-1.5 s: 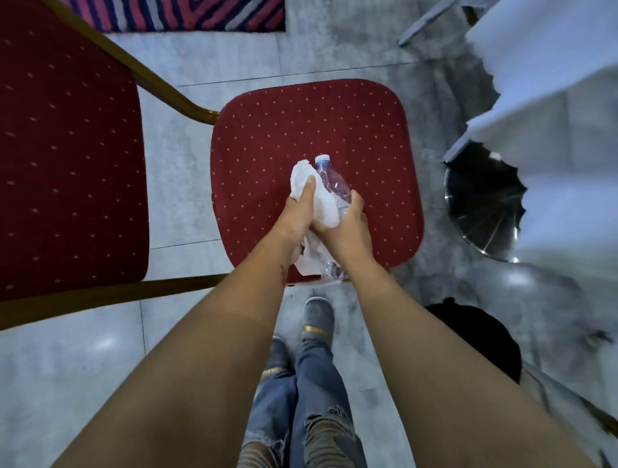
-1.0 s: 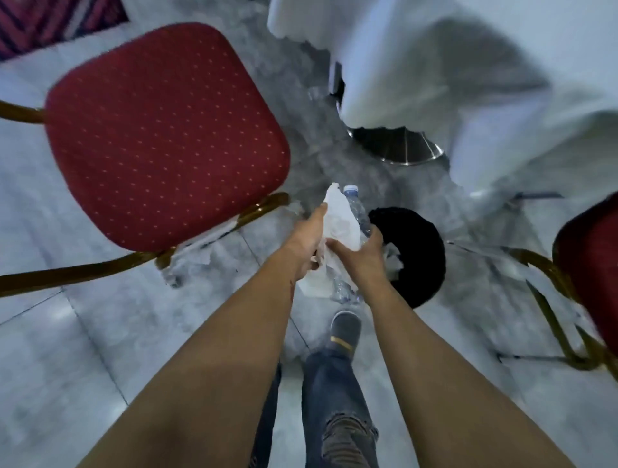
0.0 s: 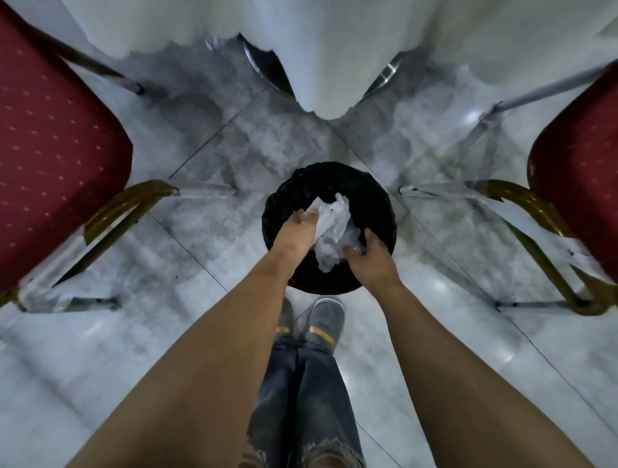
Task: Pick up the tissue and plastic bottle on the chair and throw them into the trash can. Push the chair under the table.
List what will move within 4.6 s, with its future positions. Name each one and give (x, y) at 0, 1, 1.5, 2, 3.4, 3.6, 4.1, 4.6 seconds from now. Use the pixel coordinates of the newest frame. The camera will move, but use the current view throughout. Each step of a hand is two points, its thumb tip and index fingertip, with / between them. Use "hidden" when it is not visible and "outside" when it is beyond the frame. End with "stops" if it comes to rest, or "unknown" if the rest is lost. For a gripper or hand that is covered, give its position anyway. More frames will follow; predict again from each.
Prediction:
green-label bottle with white and yellow tissues: hidden outside outside outside (334, 235) (322, 243) stops
left hand: (316, 208)/(305, 210) outside outside outside (312, 216)/(301, 220) (309, 218)/(293, 213) (198, 341)/(146, 267) unknown
right hand: (344, 242)/(368, 226) outside outside outside (352, 236)/(379, 217) (354, 245)/(382, 220) (319, 338)/(370, 233) unknown

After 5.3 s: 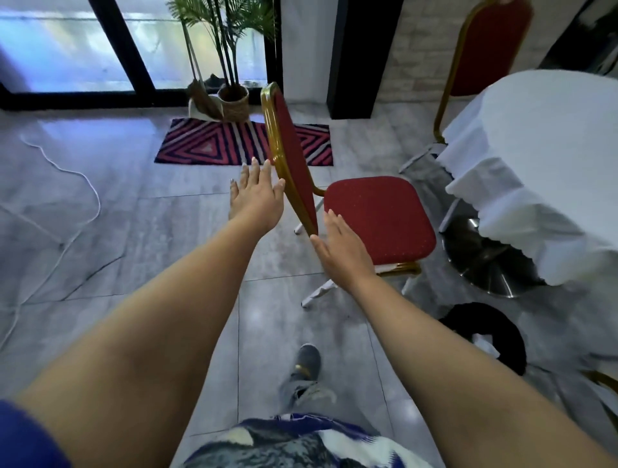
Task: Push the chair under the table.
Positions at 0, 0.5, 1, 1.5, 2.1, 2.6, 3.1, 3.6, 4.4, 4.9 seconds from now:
red chair with gold frame: (362, 214) (362, 214) (349, 191) (355, 182) (404, 177) (402, 171) (421, 169) (423, 177) (555, 272) (555, 272)
left hand: (277, 176)/(262, 157) (242, 106)/(232, 93) (266, 91)/(268, 83) (278, 85)/(282, 79) (349, 79)/(347, 73) (405, 80)/(400, 75) (423, 80)/(422, 72) (441, 86)/(447, 75) outside outside
right hand: (311, 229)/(323, 207) (262, 149)/(277, 127) (265, 130)/(279, 111) (279, 132)/(289, 109) (351, 125)/(363, 103) (407, 121)/(421, 104) (428, 120)/(440, 102) (449, 135)/(468, 122) outside outside

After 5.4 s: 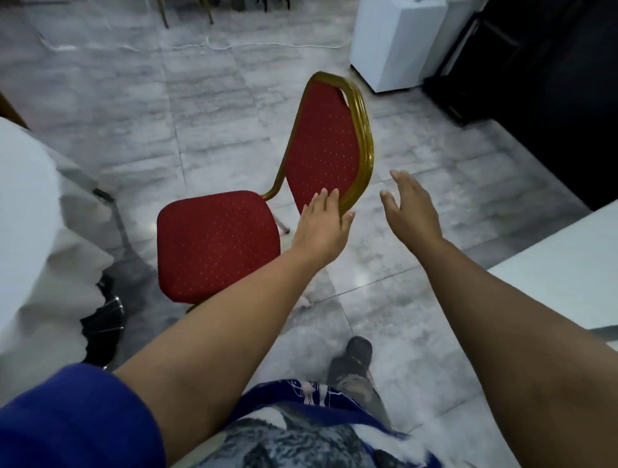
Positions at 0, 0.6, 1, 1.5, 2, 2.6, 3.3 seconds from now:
red chair with gold frame: (246, 232) (286, 188) (291, 183) (308, 172) (271, 170) (182, 177) (167, 153)
left hand: (350, 206)/(333, 187) (374, 139)/(350, 121) (369, 129)/(347, 117) (365, 124)/(344, 116) (311, 134)/(290, 127) (206, 150)/(181, 151) (169, 152)/(145, 158)
right hand: (384, 186)/(392, 166) (354, 96)/(348, 78) (346, 86)/(338, 71) (333, 83)/(320, 74) (283, 90)/(269, 80) (178, 108)/(164, 91) (148, 121)/(121, 113)

